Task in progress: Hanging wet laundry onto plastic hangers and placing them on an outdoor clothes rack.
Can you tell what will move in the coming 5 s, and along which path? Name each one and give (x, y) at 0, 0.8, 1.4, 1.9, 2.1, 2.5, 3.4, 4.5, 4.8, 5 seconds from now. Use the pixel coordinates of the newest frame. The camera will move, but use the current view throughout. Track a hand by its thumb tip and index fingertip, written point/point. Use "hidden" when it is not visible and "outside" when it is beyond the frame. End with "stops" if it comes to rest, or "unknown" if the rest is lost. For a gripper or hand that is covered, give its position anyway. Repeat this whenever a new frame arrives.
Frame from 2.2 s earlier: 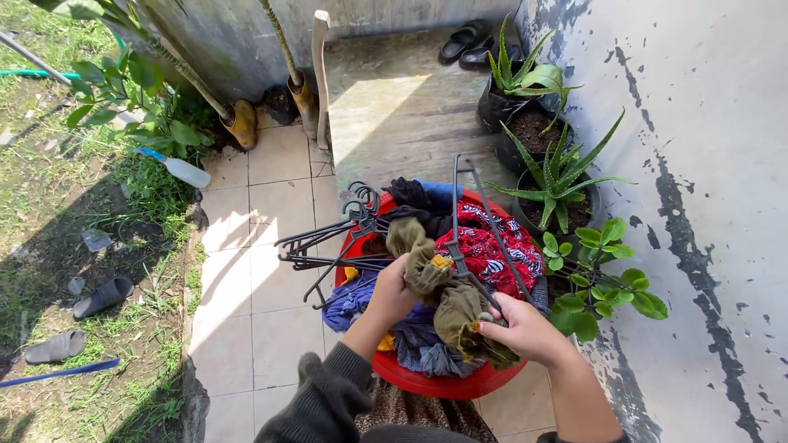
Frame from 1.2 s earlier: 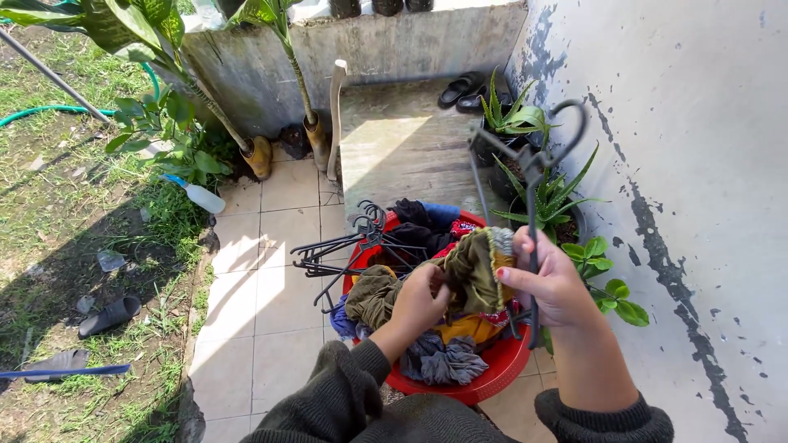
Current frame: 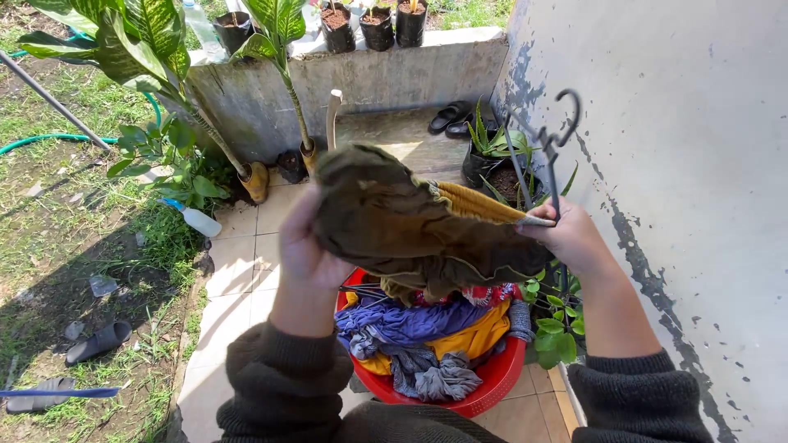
olive green shorts with yellow waistband: (419, 234) (396, 322) (419, 344) (402, 329) (400, 330) (416, 330) (432, 327) (391, 332) (400, 334) (395, 320)
dark gray plastic hanger: (539, 166) (459, 308) (459, 301) stops
left hand: (311, 189)/(341, 165) (360, 276)/(384, 279) (474, 392)/(487, 355) (394, 316)/(374, 293) (426, 348)/(396, 306) (449, 350)/(455, 323) (421, 336)/(400, 311) (286, 291)/(300, 270) (350, 312)/(355, 303) (368, 306)/(369, 296)
right hand: (519, 229)/(545, 219) (466, 330)/(479, 342) (431, 323)/(421, 321) (443, 309)/(417, 307) (436, 322)/(420, 310) (427, 327)/(414, 327) (434, 328)/(414, 330) (487, 358)/(474, 359) (467, 391)/(456, 379) (444, 378)/(440, 378)

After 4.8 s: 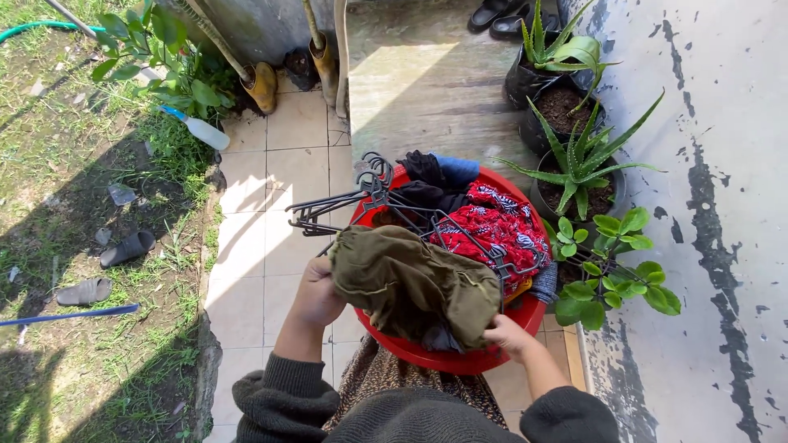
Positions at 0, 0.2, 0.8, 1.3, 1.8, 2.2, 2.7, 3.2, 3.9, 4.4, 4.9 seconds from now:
olive green shorts with yellow waistband: (412, 283) (406, 285) (406, 295) (449, 263) (480, 260) (459, 251) (453, 258) (474, 287) (429, 273) (421, 264) (416, 264)
dark gray plastic hanger: (485, 256) (485, 256) (476, 258) (515, 223) (615, 161) (598, 155) (538, 158) (498, 154) (513, 220) (444, 263) (444, 258)
left hand: (353, 272)/(360, 262) (375, 266)/(376, 255) (382, 259)/(376, 251) (448, 215)/(456, 212) (362, 194)/(364, 188) (373, 215)/(366, 195) (369, 233)/(364, 224) (449, 273)/(451, 244) (350, 205)/(367, 177) (342, 191)/(350, 181) (341, 193)/(348, 190)
right hand: (480, 336)/(469, 322) (457, 323)/(453, 320) (494, 305)/(489, 314) (425, 275)/(458, 259) (579, 215)/(598, 216) (511, 245)/(563, 220) (511, 229)/(531, 226) (476, 244)/(503, 233) (505, 258)/(528, 270) (504, 309)/(537, 310) (502, 306)/(534, 309)

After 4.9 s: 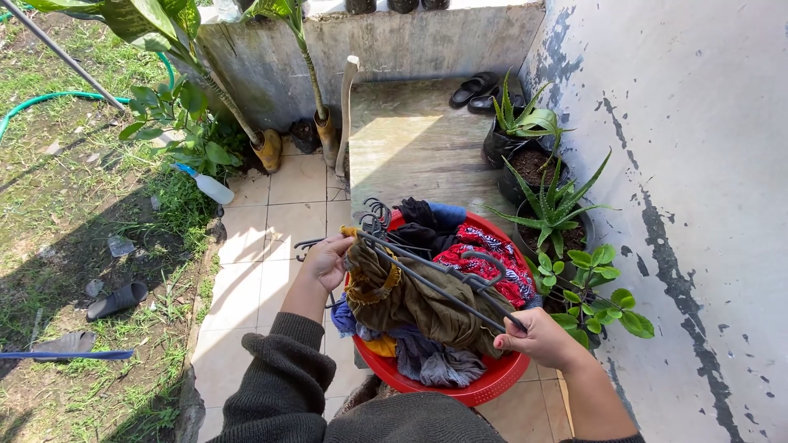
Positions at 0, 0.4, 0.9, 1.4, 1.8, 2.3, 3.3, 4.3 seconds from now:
olive green shorts with yellow waistband: (416, 302) (422, 307) (427, 295) (442, 296) (433, 297) (441, 302) (426, 312) (454, 364)
dark gray plastic hanger: (446, 281) (443, 285) (466, 189) (476, 176) (411, 230) (422, 242) (427, 261) (500, 286)
left hand: (349, 236)/(355, 233) (364, 266)/(372, 253) (382, 237)/(385, 241) (392, 241)/(399, 246) (320, 242)/(324, 244) (331, 255)/(337, 258) (335, 249)/(343, 246) (385, 268)/(394, 280)
right hand: (497, 336)/(527, 338) (499, 334)/(533, 329) (458, 295)/(472, 290) (428, 295)/(425, 294) (537, 261)/(522, 257) (533, 270)/(519, 253) (500, 300)/(494, 305) (596, 367)/(587, 371)

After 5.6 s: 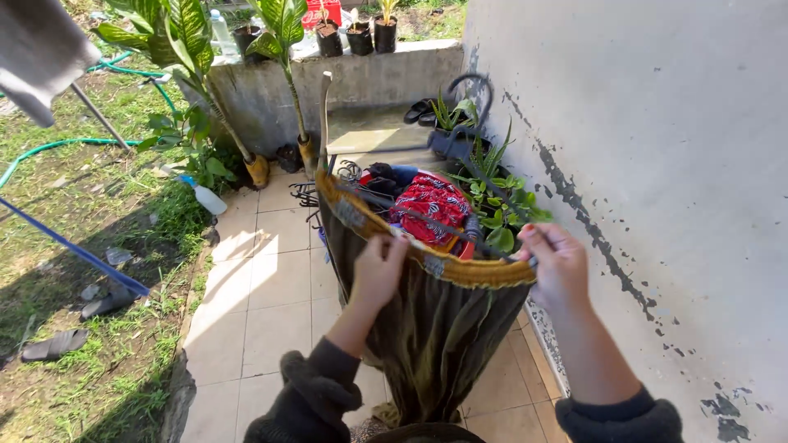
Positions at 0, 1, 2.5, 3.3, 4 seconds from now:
olive green shorts with yellow waistband: (431, 314) (382, 312) (459, 357) (432, 324) (442, 324)
dark gray plastic hanger: (437, 185) (423, 244) (416, 135) (543, 124) (570, 134)
left hand: (404, 241)/(393, 244) (275, 215)/(292, 218) (438, 354)/(443, 324) (409, 294)/(388, 269) (354, 265)/(370, 264)
right hand: (528, 231)/(523, 233) (500, 298)/(492, 290) (491, 229)/(480, 235) (561, 226)/(549, 230) (576, 226)/(565, 232)

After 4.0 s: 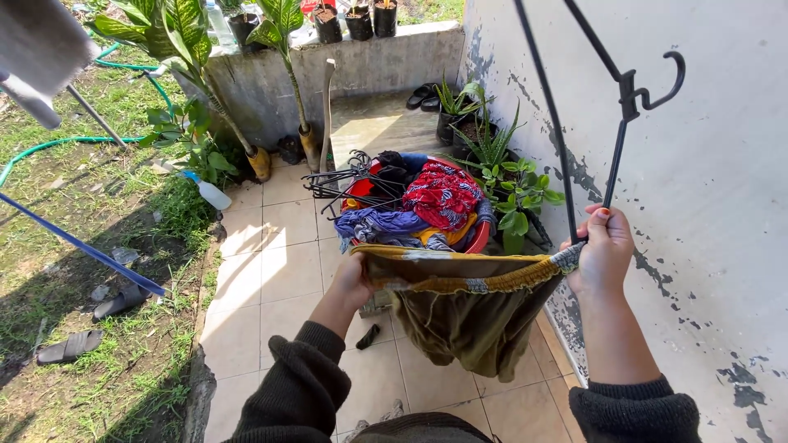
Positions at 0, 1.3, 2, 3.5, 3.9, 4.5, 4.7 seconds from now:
olive green shorts with yellow waistband: (462, 308) (425, 335) outside outside outside outside outside
dark gray plastic hanger: (597, 111) (413, 259) (387, 339) outside outside outside outside
left hand: (368, 251)/(383, 249) (337, 285)/(325, 301) (279, 393)/(249, 414) outside outside outside outside
right hand: (601, 206)/(589, 212) (504, 253)/(502, 246) (457, 354)/(490, 354) outside outside outside outside

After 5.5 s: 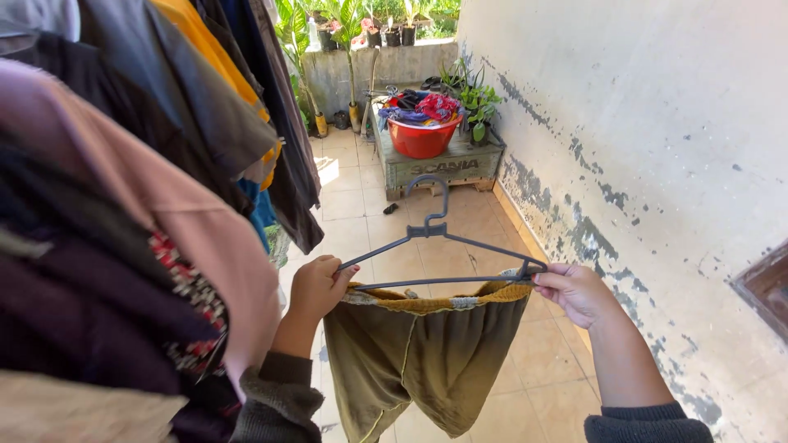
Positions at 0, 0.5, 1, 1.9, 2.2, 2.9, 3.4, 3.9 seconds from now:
olive green shorts with yellow waistband: (419, 354) outside outside hidden hidden outside hidden hidden
dark gray plastic hanger: (428, 252) (406, 382) outside hidden hidden hidden hidden hidden
left hand: (357, 266)/(335, 279) (333, 340)/(307, 353) (256, 402)/(234, 424) outside outside outside outside outside
right hand: (540, 277)/(534, 273) (541, 367)/(568, 341) (571, 434)/(554, 401) (393, 300)/(384, 307) (308, 80)/(293, 99) (251, 33)/(253, 25) (325, 247)/(361, 194) (454, 441)/(445, 421)

